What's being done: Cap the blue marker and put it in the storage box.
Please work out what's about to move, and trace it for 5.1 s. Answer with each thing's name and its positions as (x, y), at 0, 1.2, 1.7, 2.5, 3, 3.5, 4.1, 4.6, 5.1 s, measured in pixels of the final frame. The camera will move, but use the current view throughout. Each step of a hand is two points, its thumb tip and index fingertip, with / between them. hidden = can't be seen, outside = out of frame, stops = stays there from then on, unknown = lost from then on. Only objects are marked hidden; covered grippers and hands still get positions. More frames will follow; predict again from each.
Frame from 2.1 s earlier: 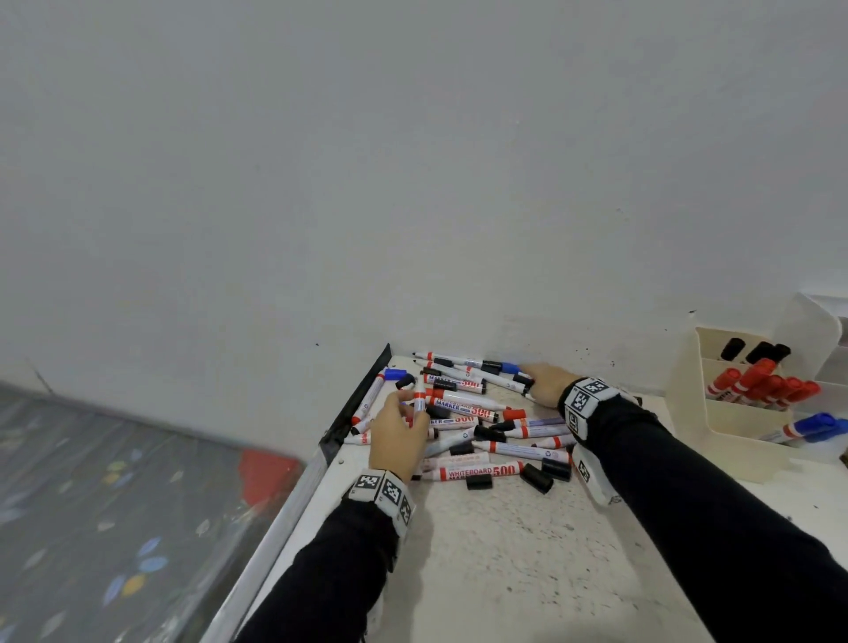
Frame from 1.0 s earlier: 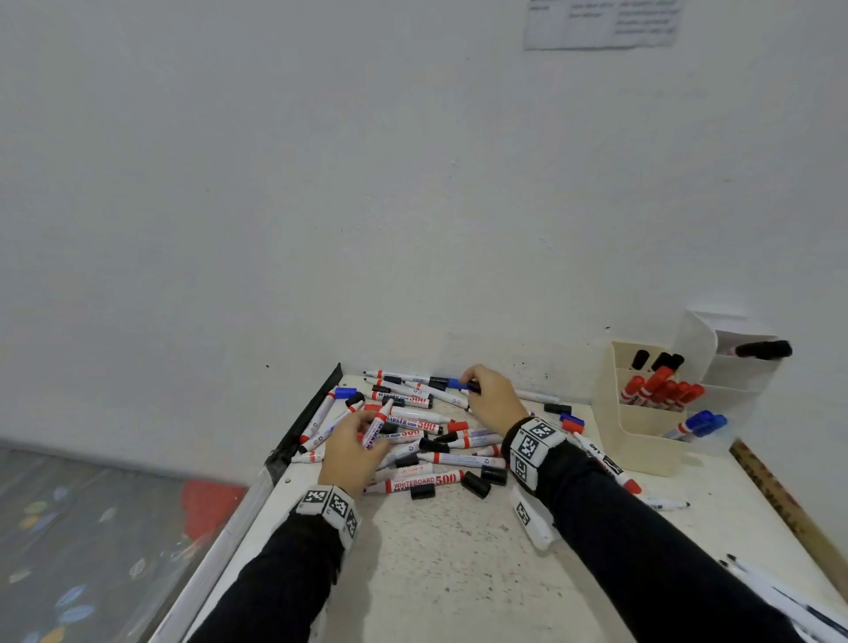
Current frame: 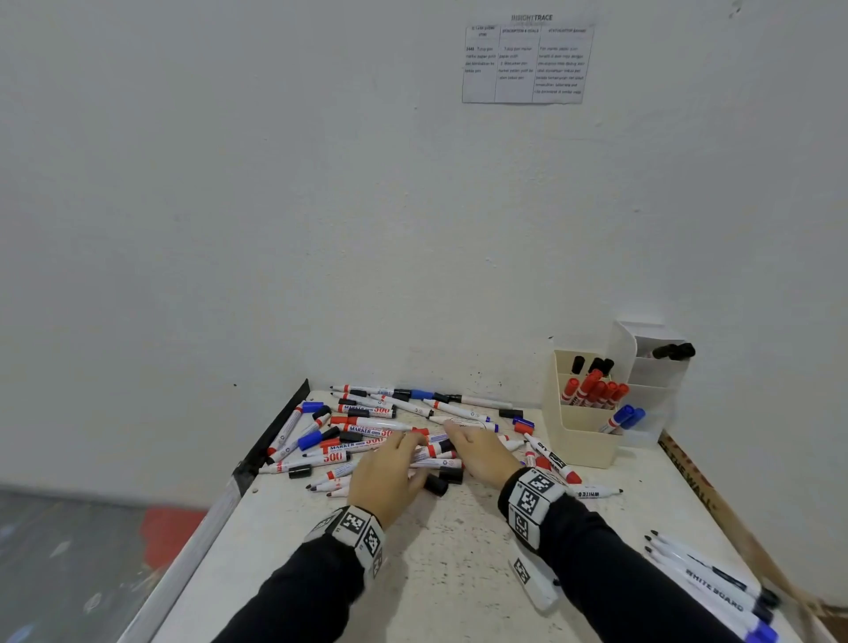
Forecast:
white marker with black tip: (429, 464) (424, 453) (539, 367) hidden hidden hidden hidden hidden hidden
black marker cap: (458, 464) (449, 416) (565, 341) hidden hidden hidden hidden hidden hidden
white marker with red tip: (386, 483) (386, 483) (386, 483) (385, 480) (379, 460) (365, 422) (409, 497) (416, 492) (414, 483)
red marker cap: hidden (478, 467) (478, 467) (478, 467) (478, 467) (478, 467) (480, 468) (462, 446) (447, 460)
left hand: (431, 453)/(429, 424) (397, 447)/(400, 451) (347, 482)/(351, 476) (359, 496)/(356, 485) (350, 443)/(350, 457) (335, 392)/(347, 391) (407, 505)/(414, 488) (414, 492)/(421, 485) (414, 484)/(419, 476)
right hand: (443, 419)/(458, 454) (444, 395)/(453, 420) (557, 337)/(552, 339) (575, 372)/(575, 364) (566, 361)/(572, 365) (502, 413)/(502, 417) (484, 469)/(486, 465) (463, 445)/(459, 436) (450, 462)/(439, 452)

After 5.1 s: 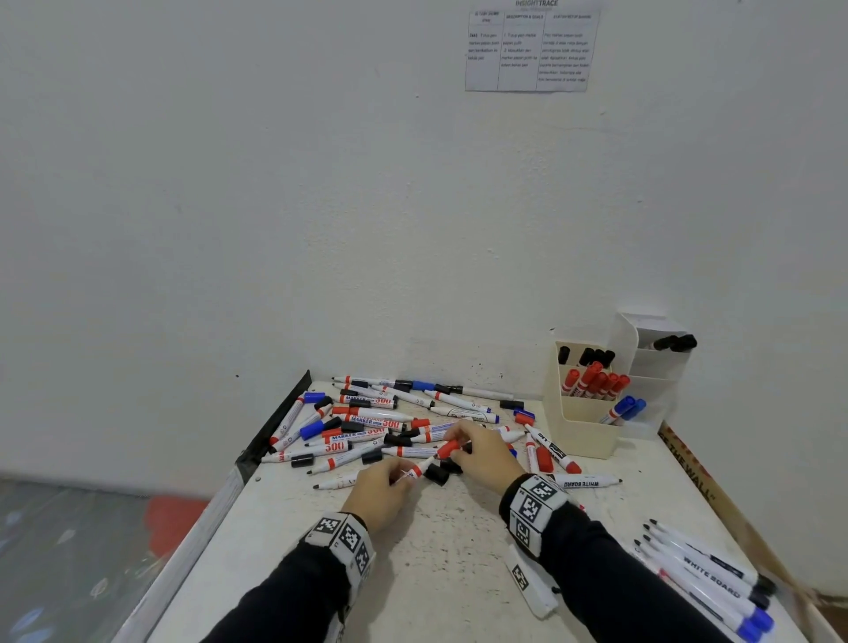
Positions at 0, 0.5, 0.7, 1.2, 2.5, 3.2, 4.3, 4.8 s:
white marker with red tip: (415, 472) (426, 470) (439, 461) (451, 469) (452, 451) (475, 401) (578, 354) (571, 365)
red marker cap: (448, 449) (451, 458) (462, 454) (465, 459) (475, 445) (508, 393) (578, 347) (573, 358)
white marker with blue tip: (338, 483) (338, 483) (338, 483) (338, 483) (338, 483) (328, 411) (374, 454) (371, 453)
left hand: (415, 473)/(420, 465) (428, 480)/(430, 461) (436, 462)/(434, 444) (448, 463)/(453, 491) (339, 473)/(345, 462) (343, 391)/(346, 391) (381, 438)/(369, 422) (374, 436)/(362, 422)
right hand: (451, 451)/(440, 442) (448, 430)/(454, 464) (466, 427)/(466, 464) (470, 433)/(473, 463) (487, 411)/(480, 436) (520, 376)/(511, 393) (575, 347)/(580, 343) (575, 359)/(577, 355)

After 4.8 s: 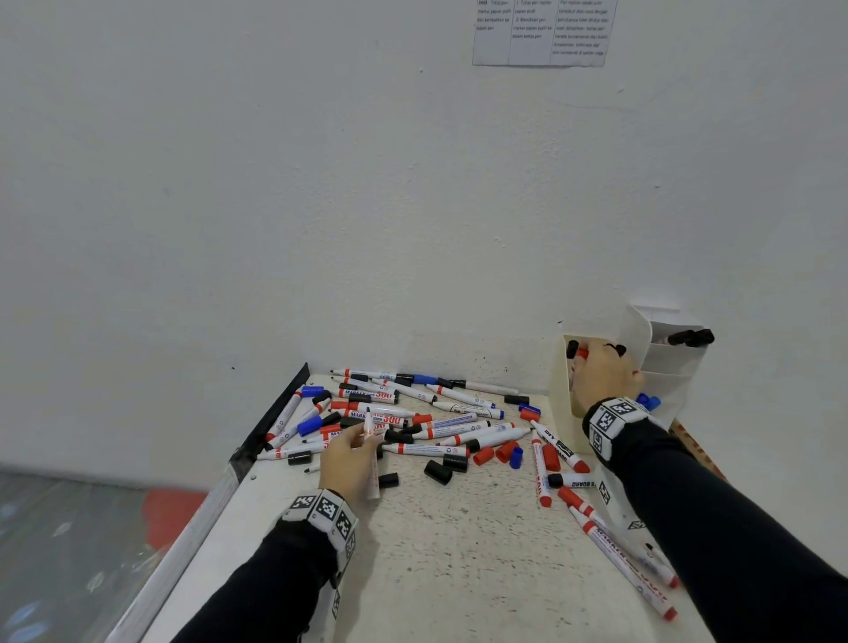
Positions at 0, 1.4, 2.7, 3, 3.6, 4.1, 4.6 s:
white marker with blue tip: (371, 456) (381, 461) (380, 454) (378, 453) (377, 452) (376, 453) (375, 423)
blue marker cap: (425, 379) (425, 379) (425, 379) (425, 379) (425, 379) (414, 383) (408, 354)
left hand: (375, 434)/(361, 418) (385, 433)/(372, 418) (384, 431)/(370, 418) (381, 432)/(369, 418) (379, 433)/(370, 419) (378, 432)/(369, 418) (378, 423)/(392, 424)
right hand: (585, 354)/(587, 350) (451, 484)/(433, 450) (461, 400)/(454, 391) (438, 387)/(432, 384) (426, 382)/(429, 382) (417, 389)/(418, 391) (420, 345)/(412, 346)

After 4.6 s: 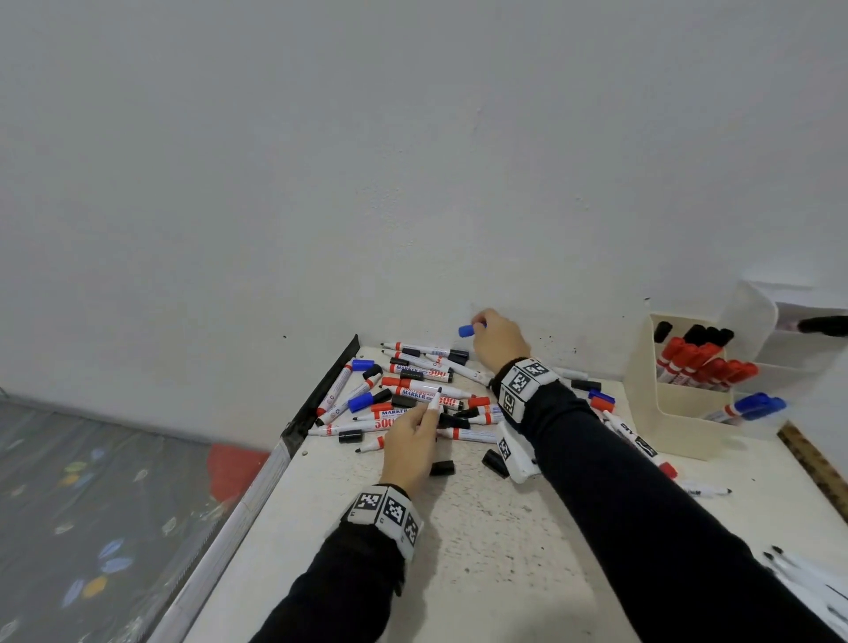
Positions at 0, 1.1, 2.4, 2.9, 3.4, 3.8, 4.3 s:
white marker with blue tip: (432, 408) (472, 441) (477, 433) (473, 441) (483, 438) (483, 429) (630, 357)
blue marker cap: (466, 330) (504, 421) (499, 423) (500, 428) (499, 429) (502, 419) (674, 330)
left hand: (434, 407)/(450, 408) (478, 456)/(478, 426) (474, 423)/(484, 449) (489, 442)/(489, 440) (485, 434)/(495, 455) (486, 427)/(494, 438) (403, 439)/(384, 421)
right hand: (480, 321)/(471, 321) (521, 411)/(506, 403) (506, 399)/(502, 423) (501, 397)/(502, 432) (503, 393)/(507, 426) (504, 386)/(509, 418) (678, 306)/(663, 315)

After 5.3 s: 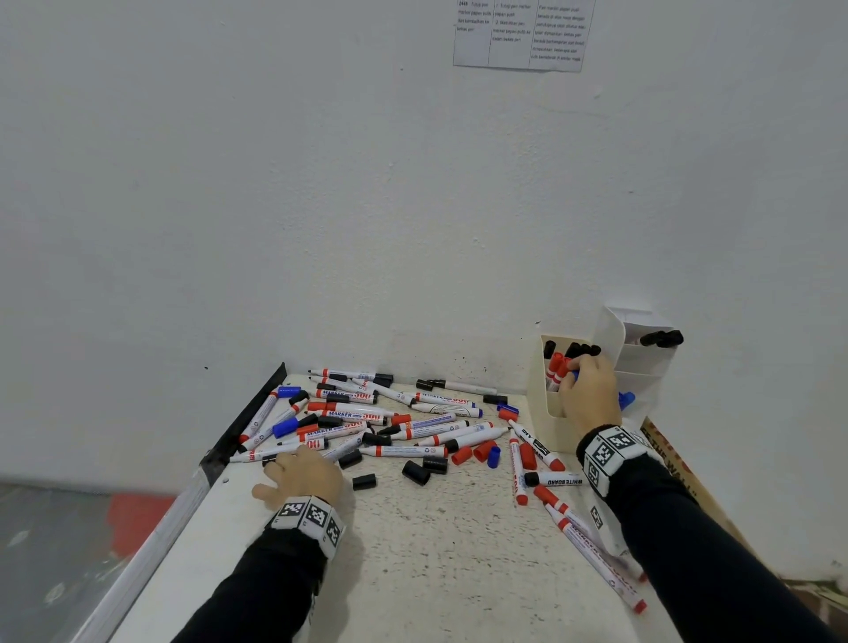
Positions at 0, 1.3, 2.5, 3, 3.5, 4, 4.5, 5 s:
white marker with blue tip: (572, 381) (575, 413) stops
white marker with black tip: (339, 449) (346, 429) (360, 429) (377, 438) (380, 443) (383, 442) (390, 445) (397, 439)
black marker cap: hidden hidden (397, 422) (425, 413) (411, 427) (413, 429) (420, 426) (419, 425)
left hand: (321, 467)/(303, 459) (308, 405)/(297, 384) (361, 431)/(354, 406) (380, 442)/(381, 422) (384, 446)/(389, 426) (385, 451)/(388, 430) (397, 458)/(395, 435) (390, 441)/(395, 444)
right hand: (572, 370)/(571, 367) (513, 406)/(501, 409) (402, 426)/(388, 416) (434, 411)/(422, 400) (418, 424)/(404, 414) (411, 403)/(425, 440) (422, 400)/(427, 433) (424, 405)/(425, 428)

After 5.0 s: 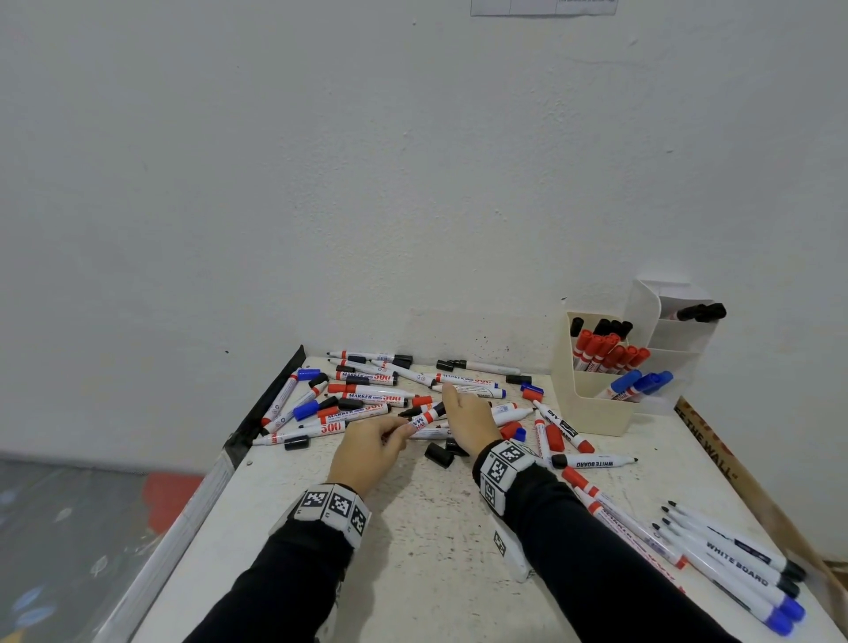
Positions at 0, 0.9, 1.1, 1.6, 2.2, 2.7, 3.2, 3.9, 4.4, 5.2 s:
white marker with black tip: (419, 422) (421, 418) (414, 414) (461, 360) (587, 305) (576, 318) hidden hidden hidden hidden
black marker cap: (441, 407) (438, 402) (443, 395) (503, 351) (623, 281) hidden hidden hidden hidden hidden
white marker with red band: (425, 431) (425, 431) (425, 431) (425, 431) (425, 431) (425, 431) (425, 431) (421, 415) (404, 410) (361, 465)
red marker cap: (485, 437) (485, 437) (485, 437) (485, 437) (485, 437) (485, 437) (485, 437) (482, 436) (474, 427) (451, 417)
left hand: (412, 423)/(417, 426) (413, 413)/(416, 444) (385, 404)/(398, 407) (390, 435)/(394, 419) (383, 436)/(388, 417) (390, 432)/(396, 419) (391, 441)/(404, 431) (391, 422)/(397, 409) (389, 404)/(392, 399) (343, 396)/(349, 381)
right hand: (445, 387)/(447, 410) (435, 378)/(436, 406) (446, 371)/(449, 402) (512, 334)/(504, 360) (625, 275)/(620, 278) (583, 303)/(579, 307) (566, 319)/(567, 318) (486, 434)/(479, 431) (468, 422)/(477, 423) (442, 419)/(441, 413)

